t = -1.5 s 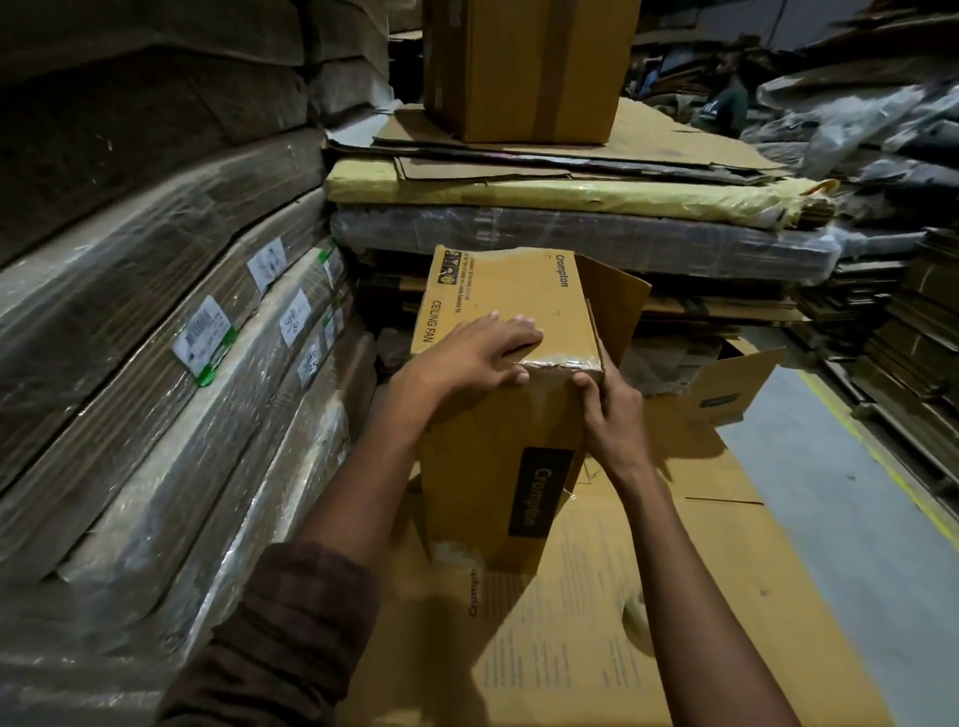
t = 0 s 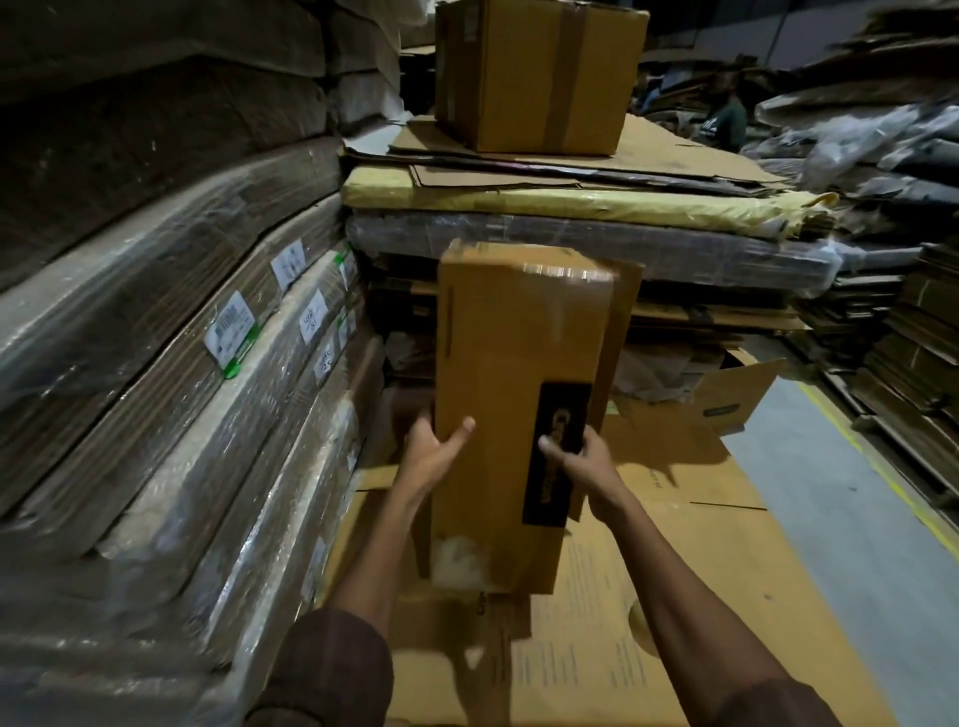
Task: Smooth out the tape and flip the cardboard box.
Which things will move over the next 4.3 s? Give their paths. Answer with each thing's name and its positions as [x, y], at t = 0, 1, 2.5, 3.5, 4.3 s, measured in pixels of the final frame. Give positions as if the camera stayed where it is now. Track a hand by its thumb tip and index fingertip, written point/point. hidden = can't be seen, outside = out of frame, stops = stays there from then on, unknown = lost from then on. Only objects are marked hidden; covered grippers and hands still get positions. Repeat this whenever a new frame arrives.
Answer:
brown Crompton cardboard box: [517, 420] [514, 510] [506, 500] [513, 488] [513, 490]
left hand: [477, 416]/[452, 403] [484, 502]/[429, 463] [470, 637]/[446, 542] [446, 636]/[486, 574] [448, 647]/[482, 568]
right hand: [535, 440]/[555, 430] [528, 512]/[596, 492] [489, 647]/[563, 538] [457, 647]/[507, 582] [457, 650]/[504, 580]

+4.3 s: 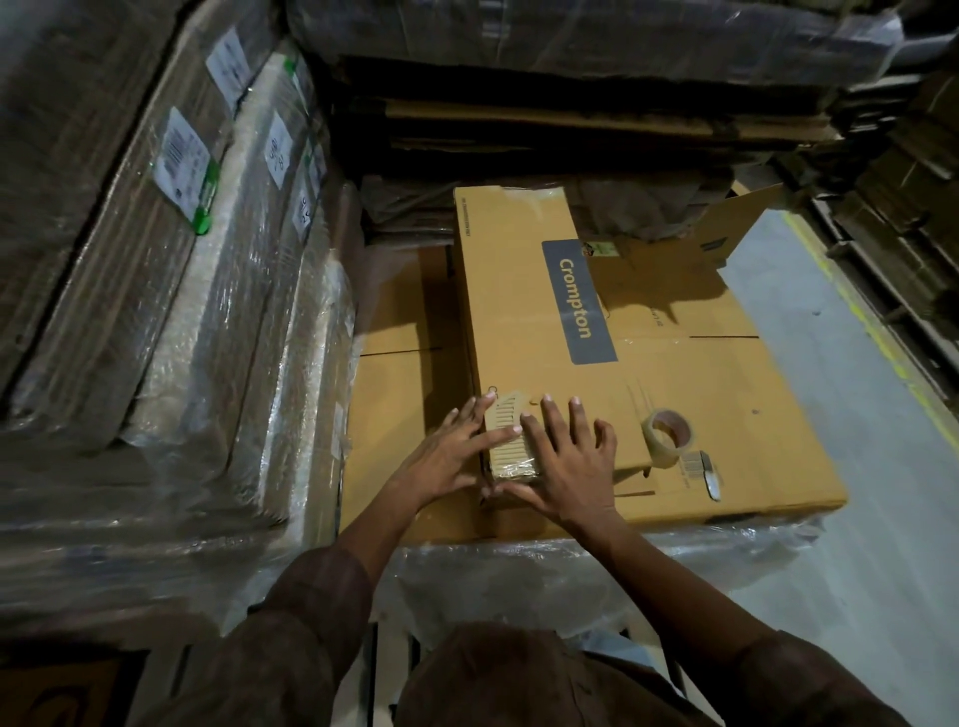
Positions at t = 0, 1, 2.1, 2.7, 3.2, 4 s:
brown Crompton cardboard box: [539, 337] [537, 343] [557, 339] [526, 345] [516, 360] [515, 361]
left hand: [487, 481]/[516, 413] [492, 491]/[513, 420] [474, 390]/[460, 373] [508, 368]/[448, 322] [476, 415]/[465, 369] [459, 423]/[457, 373]
right hand: [500, 483]/[534, 421] [498, 495]/[531, 427] [562, 391]/[594, 401] [618, 341]/[664, 314] [578, 400]/[584, 344] [541, 432]/[553, 410]

